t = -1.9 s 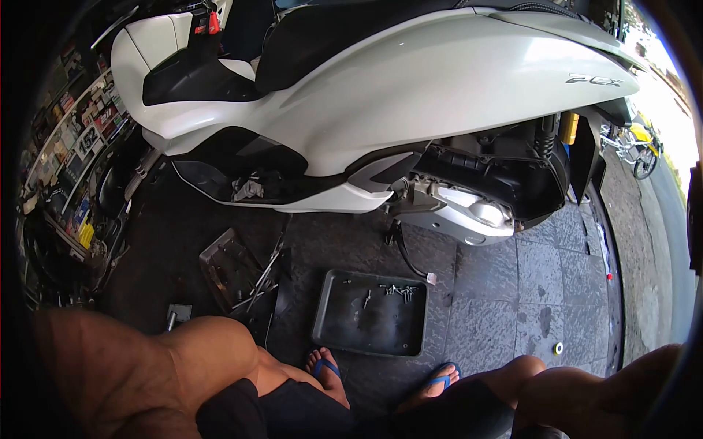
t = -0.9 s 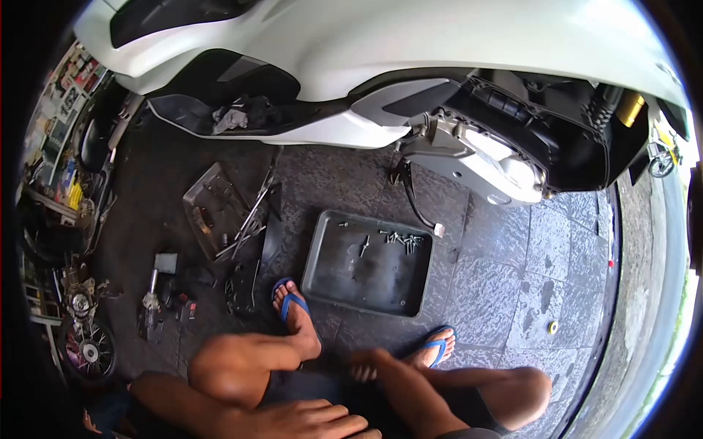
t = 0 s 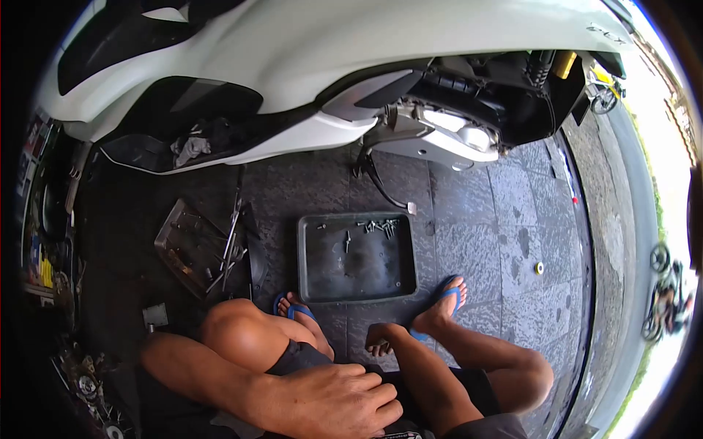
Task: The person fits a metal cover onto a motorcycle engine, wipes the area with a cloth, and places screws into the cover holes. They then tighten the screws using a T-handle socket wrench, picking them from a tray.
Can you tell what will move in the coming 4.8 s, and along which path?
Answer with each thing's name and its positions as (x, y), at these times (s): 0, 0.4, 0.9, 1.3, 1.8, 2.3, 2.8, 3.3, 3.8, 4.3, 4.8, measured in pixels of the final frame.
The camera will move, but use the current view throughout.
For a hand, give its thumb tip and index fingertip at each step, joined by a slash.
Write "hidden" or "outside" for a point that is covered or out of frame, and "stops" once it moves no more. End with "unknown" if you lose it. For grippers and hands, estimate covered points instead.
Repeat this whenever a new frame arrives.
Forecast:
silver cover bolt: hidden hidden hidden hidden (392, 232) (371, 244) (374, 242) (489, 144) (489, 131) stops
left hand: (376, 427)/(379, 410) (378, 429)/(375, 406) (372, 352)/(378, 329) (374, 350)/(380, 327) (369, 348)/(377, 323) (364, 351)/(373, 325) (369, 361)/(373, 329) (386, 362)/(394, 332) (393, 354)/(400, 322) (390, 357)/(394, 326) (383, 354)/(384, 329)
right hand: (369, 347)/(374, 352) (397, 259)/(400, 259) (387, 229)/(392, 231) (395, 232)/(392, 233) (389, 232)/(395, 222) (375, 243)/(369, 235) (382, 231)/(378, 233) (497, 150)/(492, 145) (494, 132)/(491, 129) (485, 128)/(489, 131) (485, 131)/(486, 133)

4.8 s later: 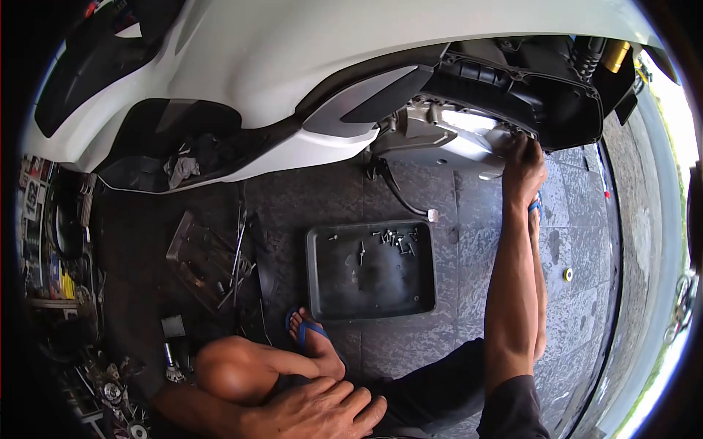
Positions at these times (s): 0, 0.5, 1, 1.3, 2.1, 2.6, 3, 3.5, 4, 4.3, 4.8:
silver cover bolt: hidden hidden (412, 235) (466, 154) (470, 120) (471, 121) (511, 201) (516, 170) hidden hidden hidden
left hand: (369, 428)/(374, 401) (352, 411)/(353, 396) (346, 430)/(359, 401) (360, 437)/(366, 406) outside/(376, 410) (367, 438)/(382, 411) (370, 388)/(376, 364) (384, 347)/(380, 326) (390, 361)/(386, 336) (397, 386)/(392, 362) (383, 400)/(374, 380)
right hand: (520, 135)/(520, 137) (399, 239)/(405, 234) (410, 231)/(417, 231) (467, 162)/(469, 158) (474, 126)/(478, 121) (475, 130)/(479, 132) (516, 205)/(512, 199) (521, 174)/(517, 164) (508, 176)/(505, 163) (521, 175)/(513, 163) (507, 175)/(501, 172)

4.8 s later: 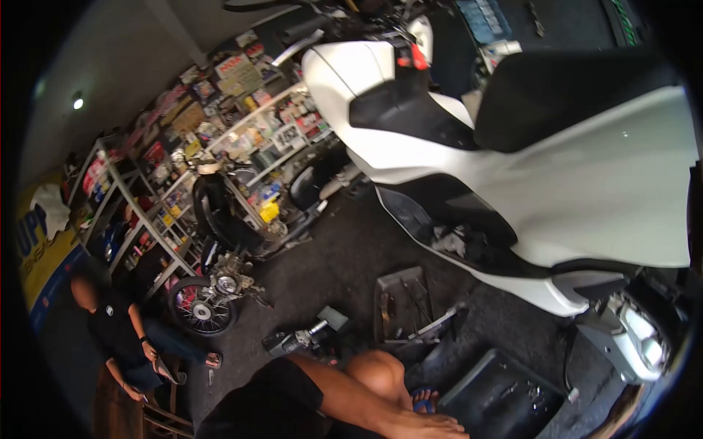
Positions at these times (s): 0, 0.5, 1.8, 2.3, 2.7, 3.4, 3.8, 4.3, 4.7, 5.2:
silver cover bolt: hidden hidden hidden hidden (581, 396) (625, 372) (624, 371) (624, 370) (619, 375) (617, 370)
left hand: outside outside outside outside outside outside outside outside/(472, 436) (461, 433)/(464, 428) outside/(474, 436)
right hand: (640, 387)/(639, 383) (645, 380)/(648, 370) (629, 382)/(629, 377) (550, 405)/(548, 408) (583, 394)/(580, 392) (623, 379)/(624, 373) (623, 377)/(624, 371) (620, 379)/(622, 371) (616, 382)/(617, 375) (616, 374)/(618, 368)

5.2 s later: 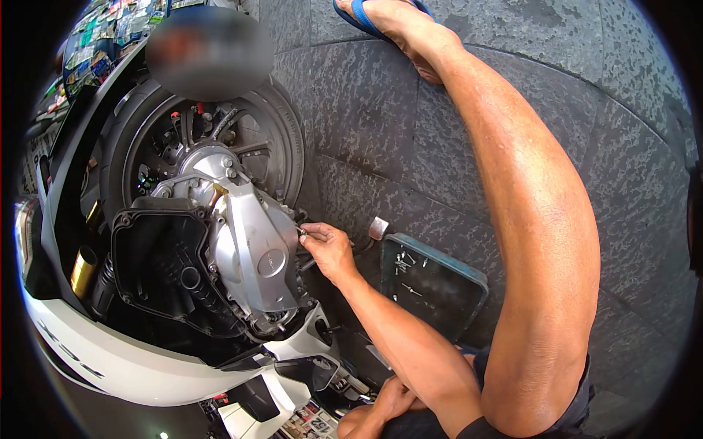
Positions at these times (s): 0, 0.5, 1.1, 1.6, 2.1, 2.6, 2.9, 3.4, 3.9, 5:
silver cover bolt: (416, 293) (416, 293) (416, 293) (416, 293) (414, 290) (396, 279) (313, 207) (327, 255) (301, 269) (302, 271)
left hand: (421, 382)/(422, 373) (419, 387)/(415, 373) (390, 427)/(382, 410) outside outside outside outside (428, 435)/(423, 416) (438, 395)/(438, 382) (427, 402)/(426, 380)
right hand: (303, 231)/(301, 223) (303, 228)/(304, 223) (300, 252)/(300, 251) (397, 262)/(399, 255) (401, 300)/(410, 289) (375, 279)/(380, 274) (304, 217)/(308, 203) (329, 259)/(326, 250) (306, 272)/(303, 265) (302, 265)/(302, 282)

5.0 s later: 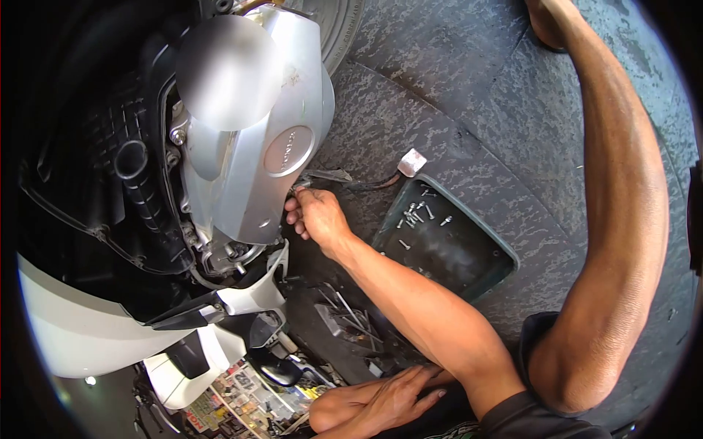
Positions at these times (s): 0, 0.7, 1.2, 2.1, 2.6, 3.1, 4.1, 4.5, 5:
silver cover bolt: hidden hidden (403, 229) (287, 229) (280, 237) (279, 234) hidden hidden hidden
silver cover bolt: (446, 221) (446, 221) (446, 221) (446, 221) (446, 221) (446, 221) (447, 214) (320, 240) (185, 226)
left hand: (440, 390)/(440, 363) outside/(390, 428) outside/(386, 437) (414, 434)/(413, 407) outside/(394, 419) outside outside outside outside
right hand: (300, 184)/(291, 207) (378, 194)/(383, 186) (407, 233)/(407, 219) (291, 231)/(287, 221) (282, 229)/(282, 224) (283, 223)/(278, 234) (442, 220)/(446, 212) (313, 247)/(317, 230) (186, 234)/(186, 210)

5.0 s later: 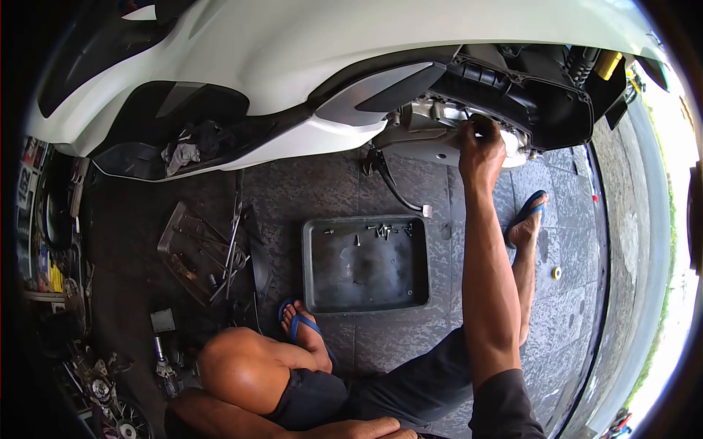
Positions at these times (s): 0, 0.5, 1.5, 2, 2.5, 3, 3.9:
silver cover bolt: (358, 240) (358, 240) (358, 240) (364, 241) (416, 125) (417, 108) (422, 111)
right hand: (471, 118)/(475, 116) (466, 110)/(473, 118) (412, 198)/(412, 198) (365, 246)/(364, 243) (425, 128)/(426, 122) (420, 112)/(420, 108) (412, 104)/(425, 108)

